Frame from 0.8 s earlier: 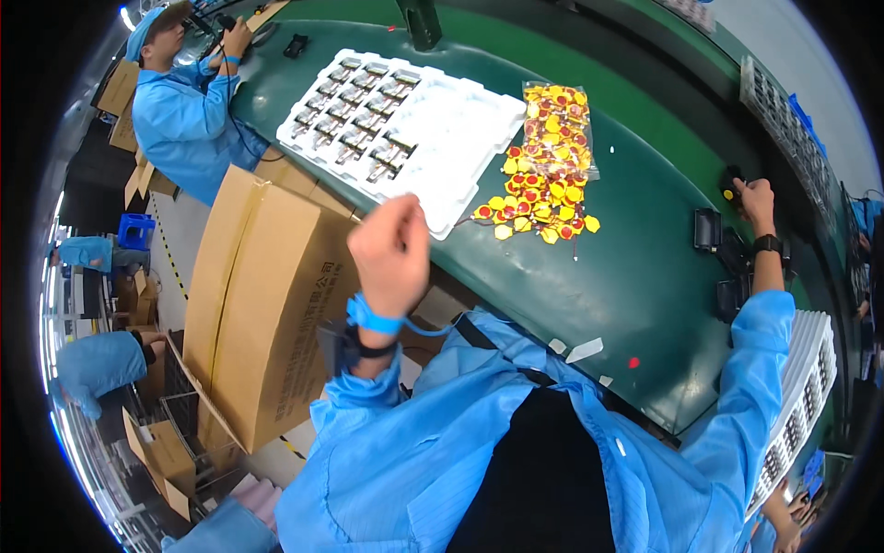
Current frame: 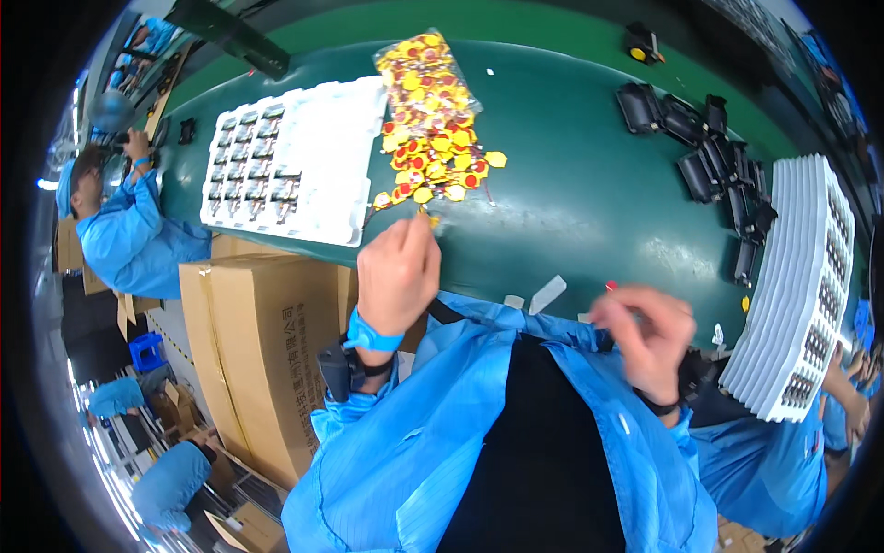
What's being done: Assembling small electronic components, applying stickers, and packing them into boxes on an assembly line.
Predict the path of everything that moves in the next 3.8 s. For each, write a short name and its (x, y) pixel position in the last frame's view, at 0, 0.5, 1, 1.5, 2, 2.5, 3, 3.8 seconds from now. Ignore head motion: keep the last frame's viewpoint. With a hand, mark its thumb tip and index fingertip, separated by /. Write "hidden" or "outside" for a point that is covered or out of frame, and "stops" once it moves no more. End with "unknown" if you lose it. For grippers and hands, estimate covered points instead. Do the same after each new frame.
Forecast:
black plastic housing: (638, 108) (638, 108) (638, 108) (638, 108) (638, 96) (637, 248) (615, 253) (609, 253)
yellow wired coin battery: (423, 213) (591, 273) (609, 308) (704, 314) (668, 296) (636, 271) (616, 281) (598, 285)
yellow wired coin battery: (432, 221) (458, 237) stops
left hand: (428, 240)/(427, 227) (575, 294)/(578, 290) (598, 320)/(604, 312) (611, 299)/(621, 294) (652, 137)/(636, 117) (635, 284)/(637, 261) (599, 298)/(609, 273) (597, 296)/(602, 272)
right hand: (608, 308)/(606, 307) (606, 265)/(592, 290) (622, 301)/(604, 328) (717, 313)/(696, 331) (674, 299)/(664, 300) (650, 274)/(641, 279) (630, 283)/(636, 285) (612, 289)/(622, 229)

